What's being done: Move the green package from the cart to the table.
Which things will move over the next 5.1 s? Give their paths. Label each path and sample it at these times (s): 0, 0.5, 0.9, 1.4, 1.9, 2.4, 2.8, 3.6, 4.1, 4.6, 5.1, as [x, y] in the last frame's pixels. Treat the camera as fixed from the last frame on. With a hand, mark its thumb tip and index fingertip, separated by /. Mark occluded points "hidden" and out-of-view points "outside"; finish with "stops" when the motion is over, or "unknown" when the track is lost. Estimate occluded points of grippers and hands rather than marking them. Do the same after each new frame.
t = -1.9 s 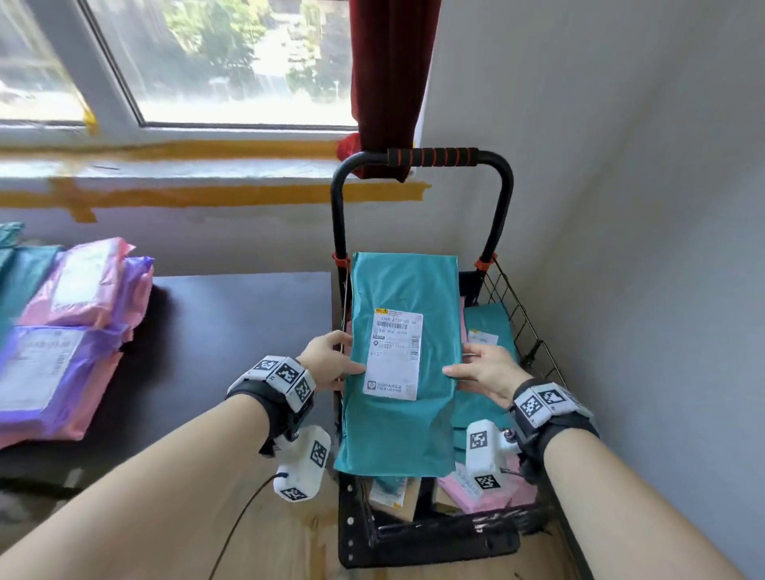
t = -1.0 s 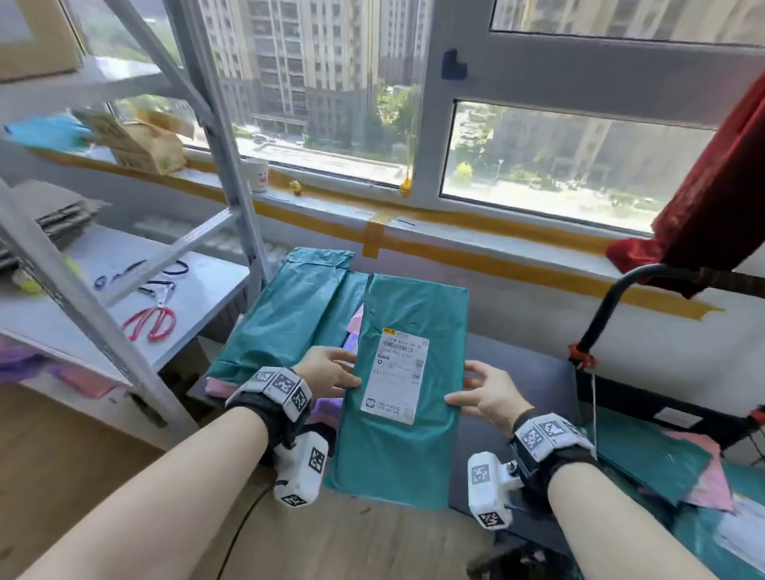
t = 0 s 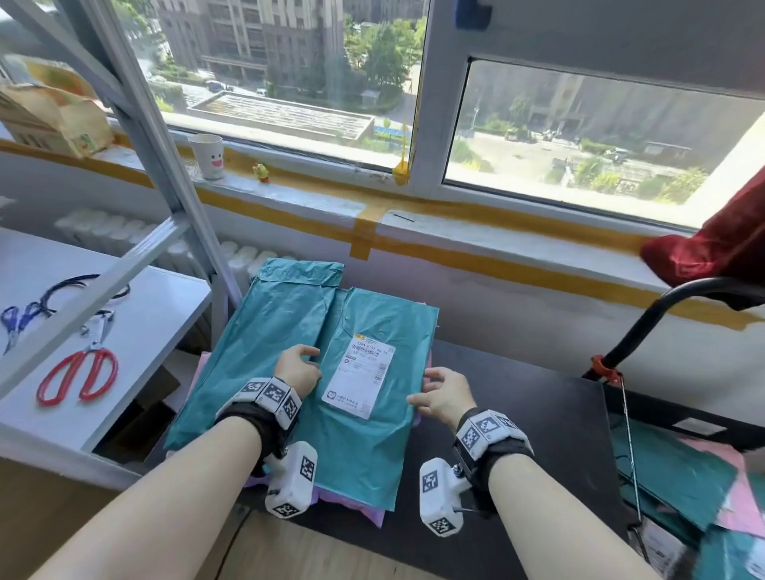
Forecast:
green package with slanted label: [739, 550] [739, 550] [739, 550] [739, 550] [739, 550] [739, 550] outside outside outside [572, 513] [358, 429]
left hand: [318, 376]/[317, 357] [358, 383]/[364, 369] [506, 490]/[514, 482] outside outside [764, 567]/[757, 556] [741, 540]/[723, 537] outside outside [533, 488]/[510, 459] [319, 395]/[312, 382]
right hand: [409, 403]/[419, 378] [454, 432]/[462, 411] [587, 579]/[597, 555] outside outside outside outside outside outside [654, 526]/[644, 476] [414, 427]/[415, 400]

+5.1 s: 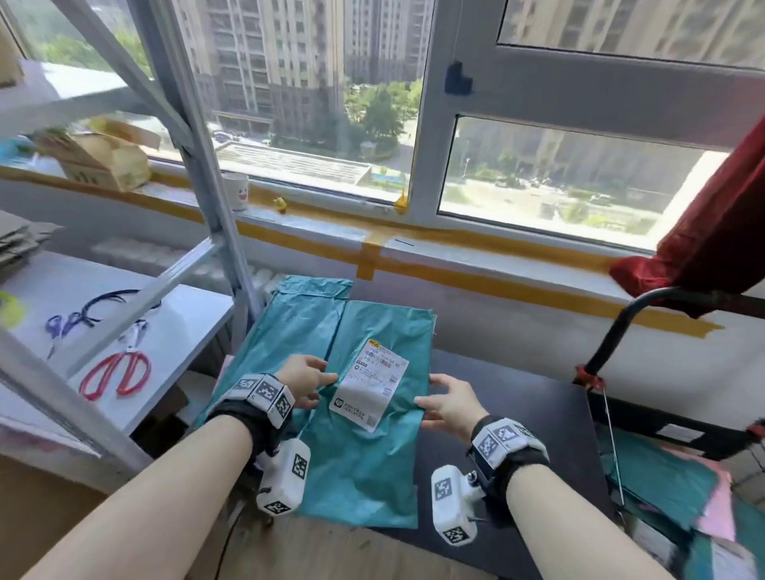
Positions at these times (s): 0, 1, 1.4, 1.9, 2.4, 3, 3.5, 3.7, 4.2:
green package with slanted label: [368, 409] [362, 374] stops
left hand: [336, 378]/[328, 370] [335, 351]/[326, 338] [394, 392]/[395, 383] [609, 505]/[608, 500] outside [742, 565]/[740, 563] [710, 573]/[684, 556] [704, 567]/[689, 558] outside/[703, 569]
right hand: [416, 404]/[417, 383] [414, 376]/[422, 372] [465, 434]/[467, 428] outside/[670, 575] outside outside outside outside outside

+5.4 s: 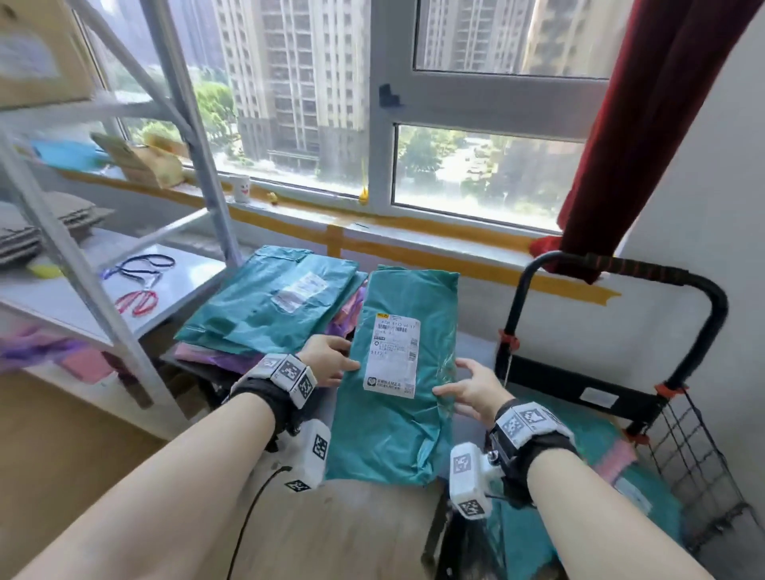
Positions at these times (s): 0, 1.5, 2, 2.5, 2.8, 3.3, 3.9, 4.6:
wrinkled green package with label: [397, 373] [244, 285] [245, 287] [246, 275] stops
green package with barcode label: [639, 500] [639, 500] [639, 500] [639, 500] [639, 500] [639, 500] [639, 500] [628, 517]
left hand: [355, 370]/[354, 355] [227, 276]/[229, 268] [228, 275]/[239, 271] [280, 261]/[288, 263] [342, 301]/[349, 305] [498, 453]/[502, 459] [599, 478]/[600, 484] [595, 500]/[584, 498]
right hand: [431, 394]/[442, 363] [248, 289]/[277, 280] [245, 286]/[269, 280] [287, 277]/[303, 278] [352, 330]/[354, 326] [547, 527]/[562, 529] [679, 561]/[682, 562] [648, 546]/[665, 554]

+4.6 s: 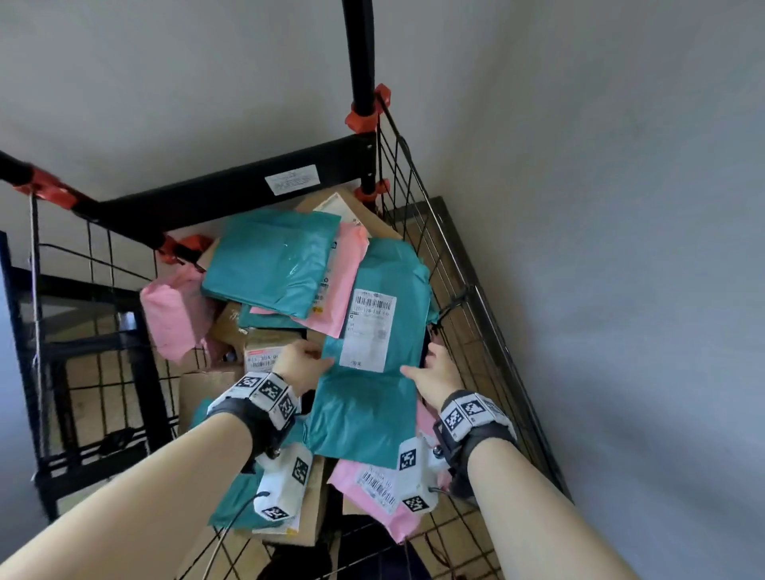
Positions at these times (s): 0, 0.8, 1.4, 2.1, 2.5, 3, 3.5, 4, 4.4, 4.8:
green package with barcode label: [373, 353] [381, 404] outside hidden outside outside outside stops
left hand: [334, 360]/[326, 356] [352, 395]/[334, 384] outside unknown
right hand: [401, 369]/[423, 348] [414, 398]/[419, 384] outside unknown

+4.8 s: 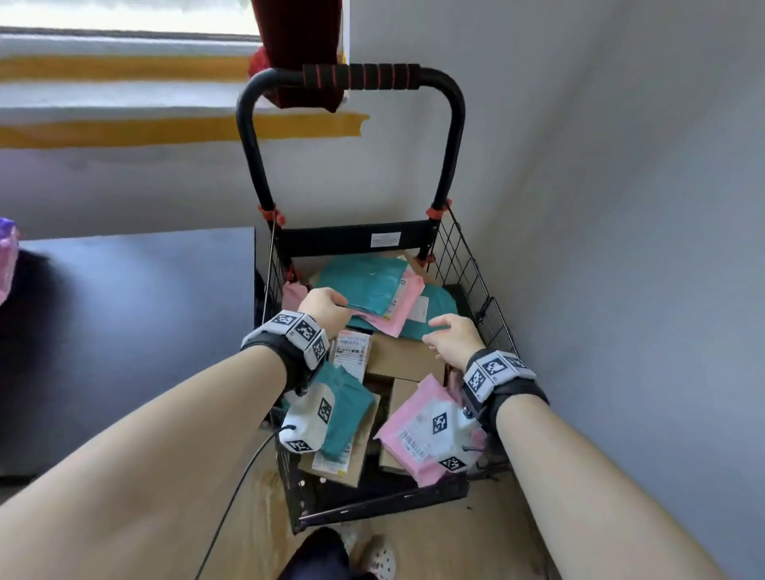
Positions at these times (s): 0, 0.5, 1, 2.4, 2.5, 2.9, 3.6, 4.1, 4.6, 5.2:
small folded green package: [362, 282] [362, 282] [359, 285] [282, 302] [225, 311] outside outside outside outside outside
left hand: [347, 310]/[346, 303] [340, 296]/[335, 292] [351, 301]/[340, 307] [226, 343]/[212, 311] [158, 364]/[144, 328] outside outside outside outside outside
right hand: [420, 338]/[425, 325] [413, 282]/[414, 273] [384, 267]/[390, 259] [338, 319]/[335, 280] [293, 328]/[289, 284] outside outside outside outside outside

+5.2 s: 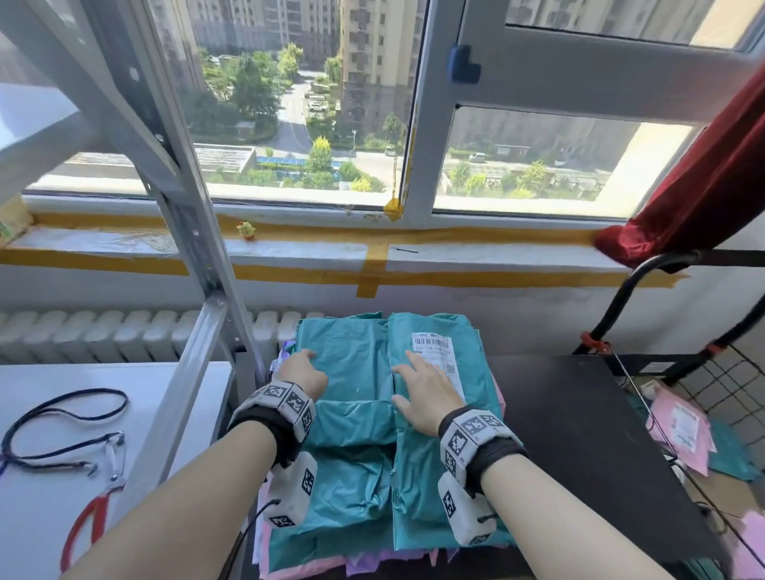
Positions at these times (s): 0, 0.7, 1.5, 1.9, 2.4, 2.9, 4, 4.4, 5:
small flat pink package: [680, 428] [680, 428] [680, 428] [680, 428] [683, 426] [688, 433] [684, 434] [504, 405] [343, 352]
left hand: [312, 377]/[315, 353] [679, 424]/[684, 415] outside [734, 421]/[725, 416] [669, 426]/[649, 416] [677, 432]/[671, 433] [669, 473]/[678, 467] [473, 441]/[470, 441] [311, 380]/[306, 387]
right hand: [393, 391]/[392, 362] [742, 486]/[733, 464] outside outside [723, 447]/[720, 442] [718, 457]/[709, 448] [700, 449]/[678, 413] [536, 414]/[511, 364] [398, 361]/[390, 334]

